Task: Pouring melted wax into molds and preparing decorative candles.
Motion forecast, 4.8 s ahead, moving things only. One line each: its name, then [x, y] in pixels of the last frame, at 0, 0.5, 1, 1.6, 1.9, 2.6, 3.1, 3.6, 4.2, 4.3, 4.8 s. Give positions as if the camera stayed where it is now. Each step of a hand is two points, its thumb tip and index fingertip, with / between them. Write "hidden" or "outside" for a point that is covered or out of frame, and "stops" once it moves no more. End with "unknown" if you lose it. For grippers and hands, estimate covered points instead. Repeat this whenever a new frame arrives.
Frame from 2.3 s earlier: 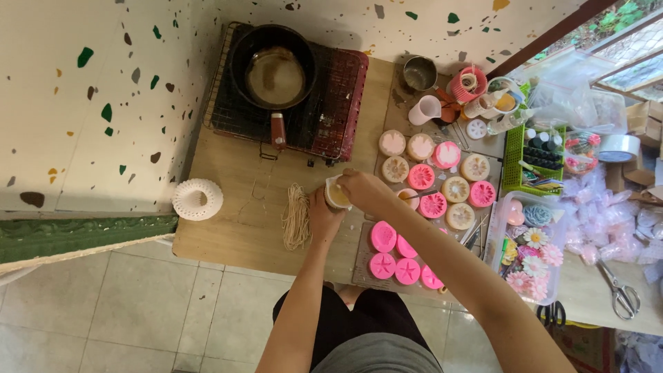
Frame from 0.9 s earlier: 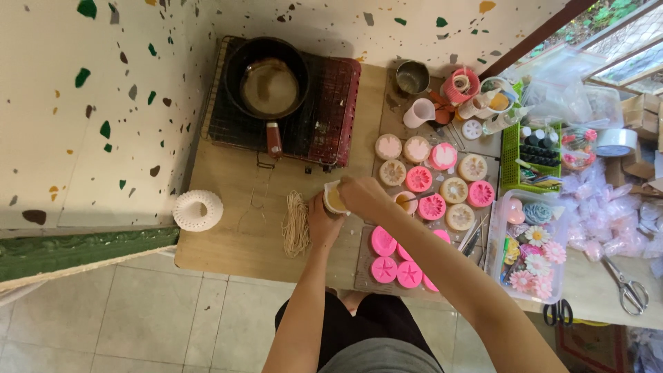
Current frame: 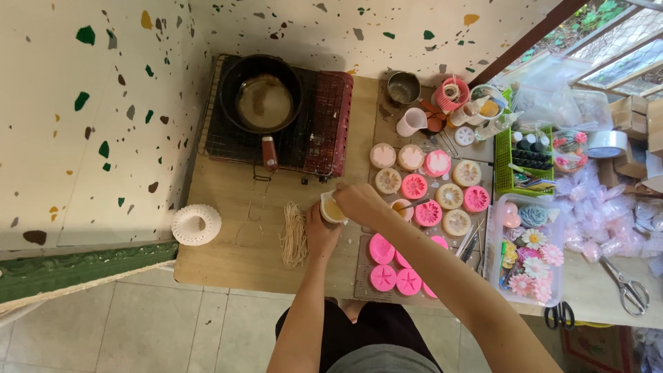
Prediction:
left hand: [344, 220]/[322, 199] [344, 220]/[321, 198] [343, 220]/[321, 199] [343, 221]/[321, 199] [344, 220]/[321, 199] [342, 221]/[322, 199] [341, 220]/[320, 199] [343, 220]/[322, 199] [347, 229]/[318, 215] [351, 237]/[332, 229] [401, 225]/[392, 199]
right hand: [334, 200]/[336, 198] [339, 203]/[341, 201] [338, 207]/[343, 205] [339, 200]/[343, 199] [340, 204]/[344, 204] [341, 210]/[348, 212] [339, 208]/[343, 208] [335, 206]/[338, 204] [416, 208]/[426, 198] [413, 203]/[414, 201] [406, 213]/[403, 211]

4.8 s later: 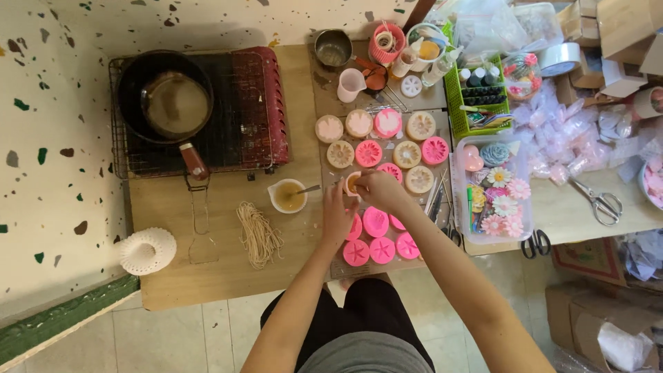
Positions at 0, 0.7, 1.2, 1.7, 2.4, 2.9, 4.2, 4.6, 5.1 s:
small translucent pink pouring cup: [353, 184] [356, 184] [353, 185] [353, 185] [353, 182] [360, 181] [430, 226] [393, 208] [377, 209]
small metal stirring spoon: [361, 184] [359, 186] [378, 211] [358, 84] [355, 78] [355, 78] [355, 78] hidden hidden
left hand: [359, 203]/[343, 179] [359, 198]/[343, 177] [333, 224]/[322, 218] [323, 225]/[316, 223] [325, 224]/[318, 223] [322, 223]/[317, 223] [322, 219]/[316, 218] [325, 206]/[318, 205] [325, 205]/[319, 202]
right hand: [360, 189]/[356, 188] [366, 196]/[360, 189] [388, 229]/[383, 220] [377, 90]/[375, 83] [344, 195]/[350, 170] [344, 191]/[358, 161] [402, 227]/[428, 193] [377, 221]/[393, 196] [368, 221]/[380, 194]

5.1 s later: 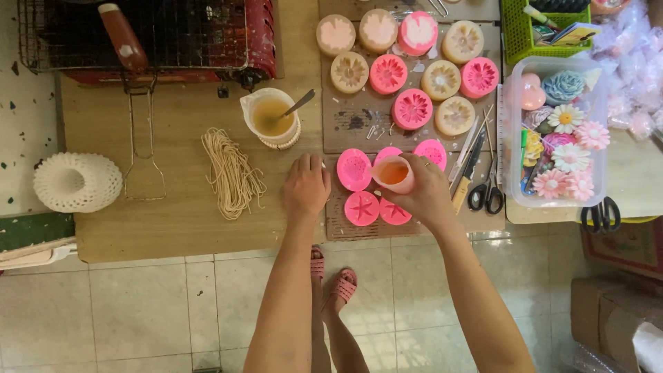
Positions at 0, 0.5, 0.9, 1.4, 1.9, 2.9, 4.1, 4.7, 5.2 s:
small translucent pink pouring cup: [394, 174] [389, 173] [390, 173] [396, 168] [425, 174] [465, 198] [484, 226] [456, 193] [431, 165]
thin metal pin: hidden hidden hidden hidden hidden [377, 155] [394, 130] hidden hidden
left hand: [324, 169]/[317, 165] [324, 169]/[317, 163] [323, 169]/[317, 164] [323, 168]/[317, 163] [323, 167]/[316, 161] [374, 160]/[369, 150] [403, 151]/[392, 150] [373, 132]/[369, 131] [313, 171]/[303, 172]
right hand: [381, 191]/[400, 154] [377, 191]/[396, 155] [379, 190]/[396, 156] [378, 187]/[397, 152] [404, 188]/[425, 160] [435, 208]/[461, 182] [454, 228]/[479, 208] [434, 203]/[458, 175] [417, 184]/[436, 155]

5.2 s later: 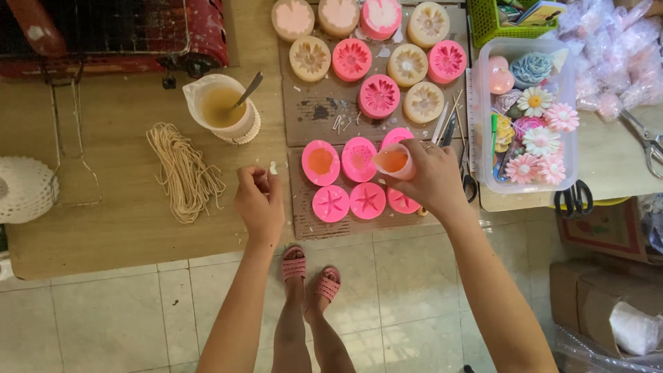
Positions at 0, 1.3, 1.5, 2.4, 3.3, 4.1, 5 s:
small translucent pink pouring cup: [395, 162] [400, 156] [398, 160] [391, 164] [435, 154] [434, 153] [444, 146]
left hand: [273, 172]/[262, 173] [263, 172]/[254, 170] stops
right hand: [382, 181]/[399, 150] [379, 174]/[398, 141] [378, 176]/[398, 147] [379, 182]/[395, 152] [422, 170]/[437, 144] [420, 172]/[440, 143] [424, 165]/[443, 136]

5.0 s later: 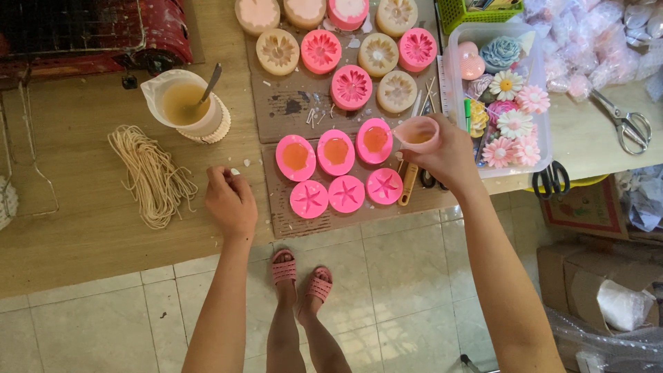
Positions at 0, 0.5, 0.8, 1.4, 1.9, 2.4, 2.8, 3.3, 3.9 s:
small translucent pink pouring cup: [418, 135] [422, 181] [418, 187] [417, 187] [417, 187] [424, 187] [380, 197] [373, 193] [382, 190]
right hand: [401, 155]/[417, 125] [409, 199]/[424, 167] [406, 204]/[420, 175] [406, 203]/[420, 176] [406, 204]/[420, 174] [405, 203]/[421, 172] [371, 216]/[382, 181] [367, 211]/[376, 178] [372, 212]/[383, 175]

